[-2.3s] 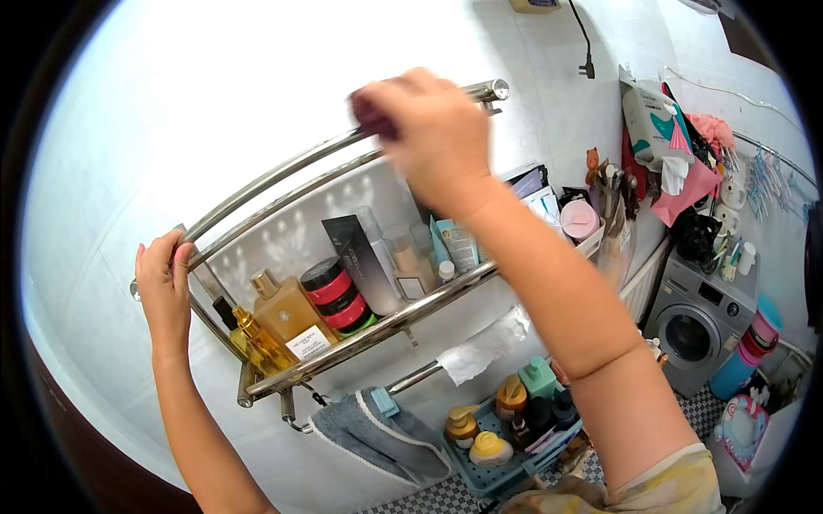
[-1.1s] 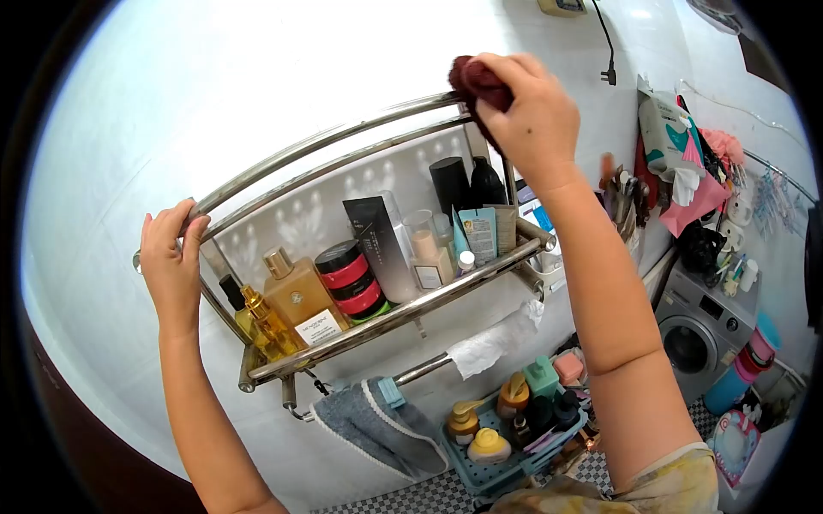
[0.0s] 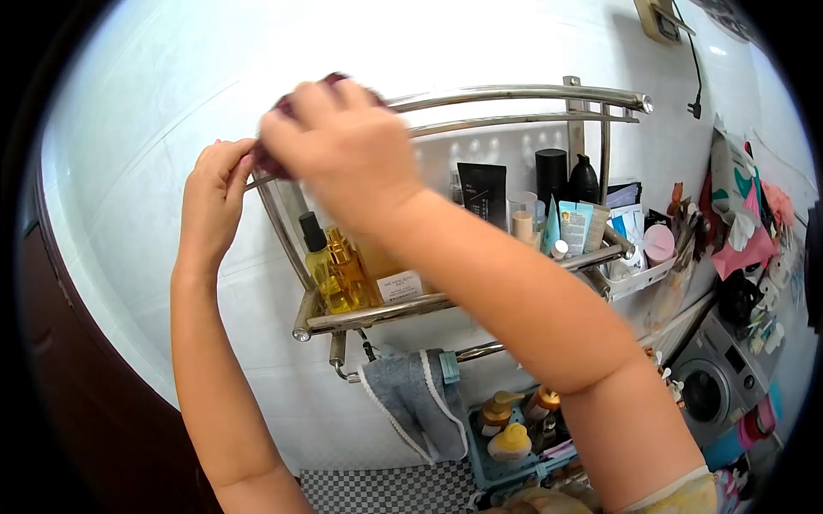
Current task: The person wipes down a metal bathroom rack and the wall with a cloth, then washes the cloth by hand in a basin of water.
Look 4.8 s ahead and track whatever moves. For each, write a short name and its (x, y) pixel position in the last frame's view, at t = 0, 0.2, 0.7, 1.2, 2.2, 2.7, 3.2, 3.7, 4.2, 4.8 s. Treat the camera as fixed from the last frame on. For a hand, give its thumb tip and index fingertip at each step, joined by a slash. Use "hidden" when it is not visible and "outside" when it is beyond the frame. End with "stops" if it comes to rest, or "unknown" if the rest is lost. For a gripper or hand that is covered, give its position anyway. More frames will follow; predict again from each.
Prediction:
dark red cloth: (302, 118) (275, 137) (369, 115) (365, 114) (336, 135) (283, 141) (623, 106) (369, 110) (383, 113) (278, 126)
left hand: (247, 156)/(253, 148) (247, 160)/(253, 151) (252, 157)/(255, 149) (238, 179)/(235, 155) (235, 173)/(223, 158) (234, 174)/(220, 162) (238, 174)/(227, 155) (240, 169)/(236, 154) (243, 169)/(237, 159) (234, 172)/(233, 158)
right hand: (295, 145)/(287, 131) (291, 157)/(275, 140) (386, 120)/(364, 100) (385, 124)/(354, 99) (349, 151)/(316, 141) (298, 170)/(277, 160) (619, 119)/(622, 85) (376, 132)/(351, 105) (396, 125)/(372, 108) (243, 181)/(235, 167)

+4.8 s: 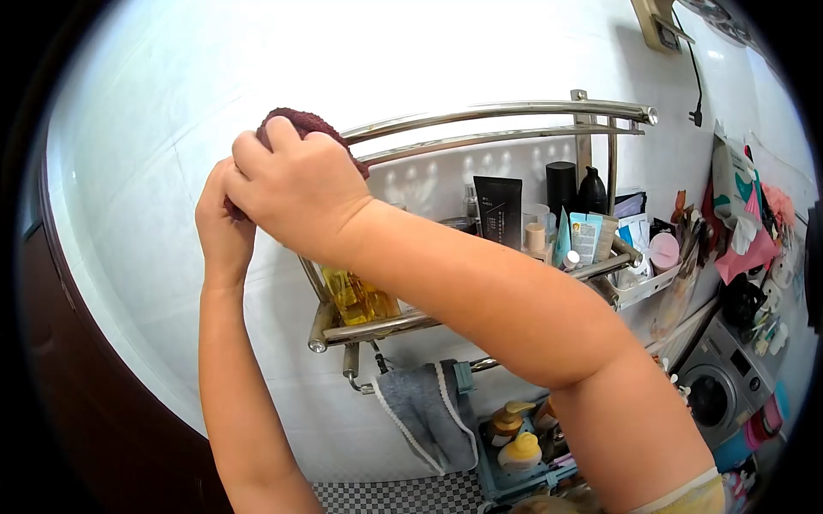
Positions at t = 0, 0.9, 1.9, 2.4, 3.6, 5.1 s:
dark red cloth: (302, 135) (463, 121) (603, 90) (597, 90) (594, 86) (603, 98)
left hand: (253, 180)/(253, 165) (254, 173)/(255, 163) (234, 188)/(233, 167) (226, 190)/(225, 168) (252, 173)/(250, 166) (243, 184)/(238, 169)
right hand: (265, 189)/(258, 174) (475, 143)/(453, 114) (599, 94)/(590, 85) (586, 99)/(573, 95) (583, 94)/(575, 87) (585, 100)/(572, 98)

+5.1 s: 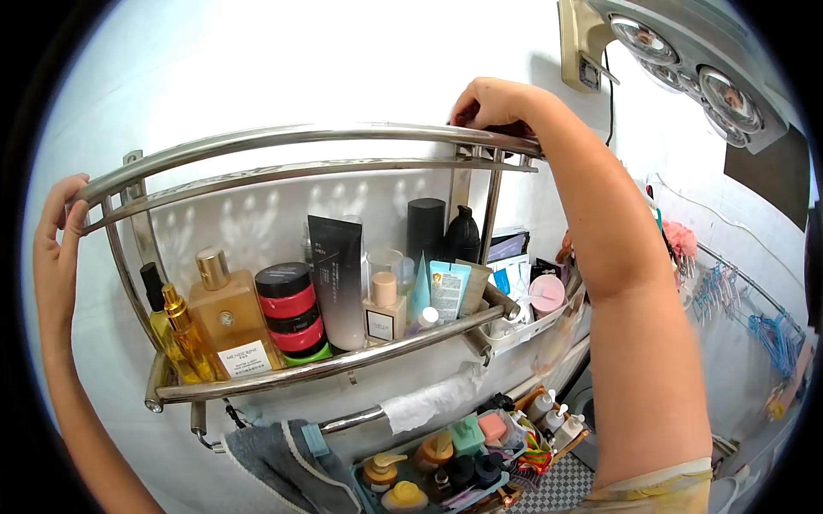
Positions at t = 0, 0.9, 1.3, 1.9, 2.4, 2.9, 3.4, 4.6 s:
dark red cloth: (495, 128) (537, 220) (555, 247) (512, 187) (496, 262) (505, 216) (493, 197) (508, 263)
right hand: (473, 129)/(457, 125) (565, 202)/(547, 194) (602, 227)/(572, 217) (495, 192)/(514, 183) (488, 271)/(500, 257) (509, 201)/(512, 186) (517, 170)/(505, 170) (506, 270)/(506, 250)

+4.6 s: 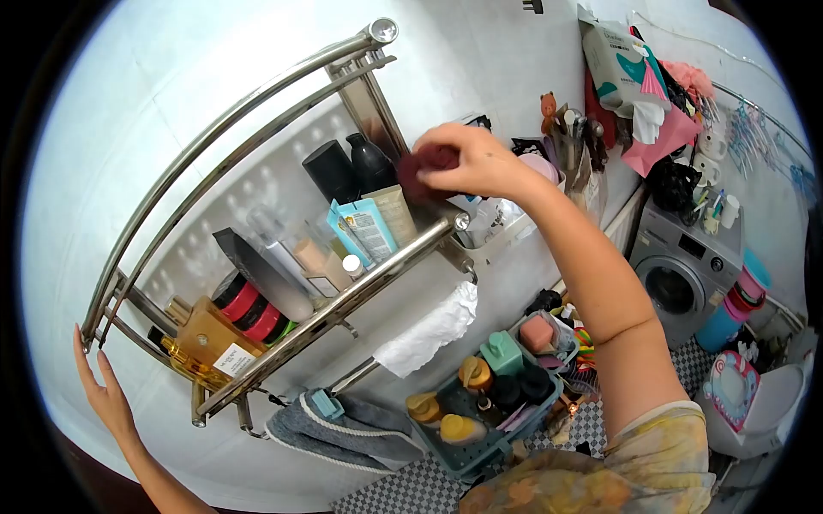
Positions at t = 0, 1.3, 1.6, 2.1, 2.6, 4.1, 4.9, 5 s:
dark red cloth: (427, 170) (472, 120) (493, 173) (351, 419) (196, 476) (201, 410) (198, 407) (199, 420)
left hand: (93, 352)/(75, 328) (92, 350)/(75, 326) (98, 378)/(71, 361) (375, 456)/(359, 395) (179, 466)/(177, 461) (188, 412)/(191, 390) (182, 406)/(190, 385) (181, 420)/(189, 398)
right hand: (423, 179)/(422, 156) (471, 90)/(465, 82) (520, 114)/(488, 117) (344, 388)/(331, 375) (343, 474)/(310, 436) (392, 405)/(375, 398) (353, 424)/(334, 416) (359, 418)/(340, 411)

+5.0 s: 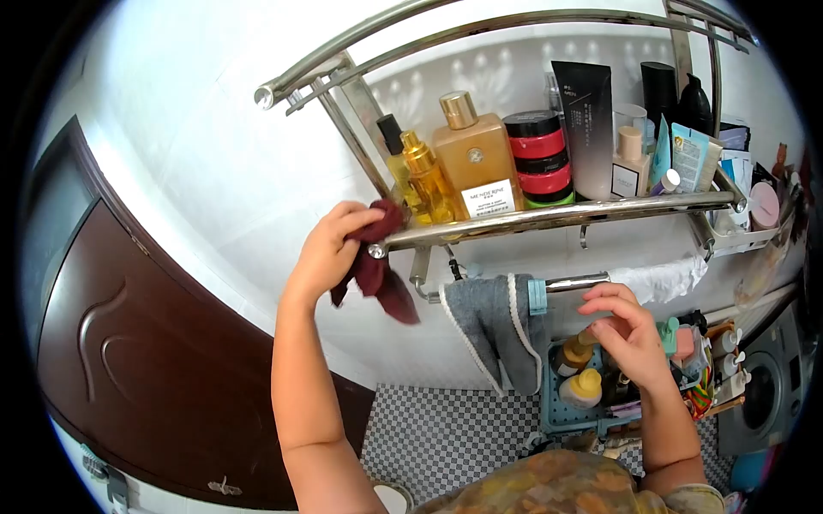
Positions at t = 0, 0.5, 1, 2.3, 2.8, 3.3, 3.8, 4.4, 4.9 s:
dark red cloth: (375, 251) (352, 228) (372, 196) (366, 229) (345, 278) (370, 348) (378, 358) (363, 362) (349, 231)
left hand: (349, 241)/(378, 220) (331, 214)/(342, 189) (374, 197)/(393, 180) (352, 211)/(358, 198) (297, 264)/(320, 242) (339, 324)/(329, 302) (381, 365)/(369, 350) (319, 324)/(336, 323) (335, 216)/(346, 235)
right hand: (596, 329)/(584, 312) (615, 317)/(604, 303) (614, 317)/(604, 304) (627, 327)/(622, 321) (474, 351)/(454, 319) (388, 333)/(386, 334) (358, 322)/(353, 319) (463, 378)/(452, 362) (544, 378)/(534, 367)

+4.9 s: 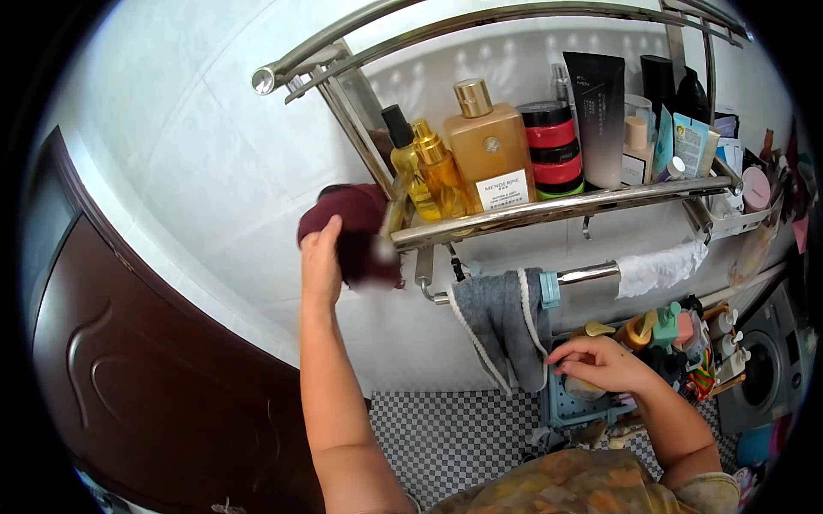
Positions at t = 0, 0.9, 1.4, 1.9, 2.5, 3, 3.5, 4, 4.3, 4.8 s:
dark red cloth: (350, 231) (363, 194) (333, 144) (354, 123) (355, 127) (353, 167) (320, 207) (275, 256) (235, 149) (277, 78)
left hand: (334, 216)/(346, 236) (377, 187)/(371, 216) (335, 125)/(335, 128) (356, 96)/(350, 105) (353, 83)/(345, 88) (376, 170)/(377, 175) (322, 190)/(315, 196) (211, 263)/(220, 234) (208, 138)/(206, 118) (250, 51)/(265, 35)
right hand: (564, 371)/(551, 362) (600, 346)/(587, 338) (618, 343)/(605, 335) (644, 325)/(634, 321) (660, 318)/(651, 314) (664, 317)/(655, 312) (677, 327)/(668, 316) (587, 349)/(566, 330) (602, 350)/(584, 335) (650, 311)/(633, 292)

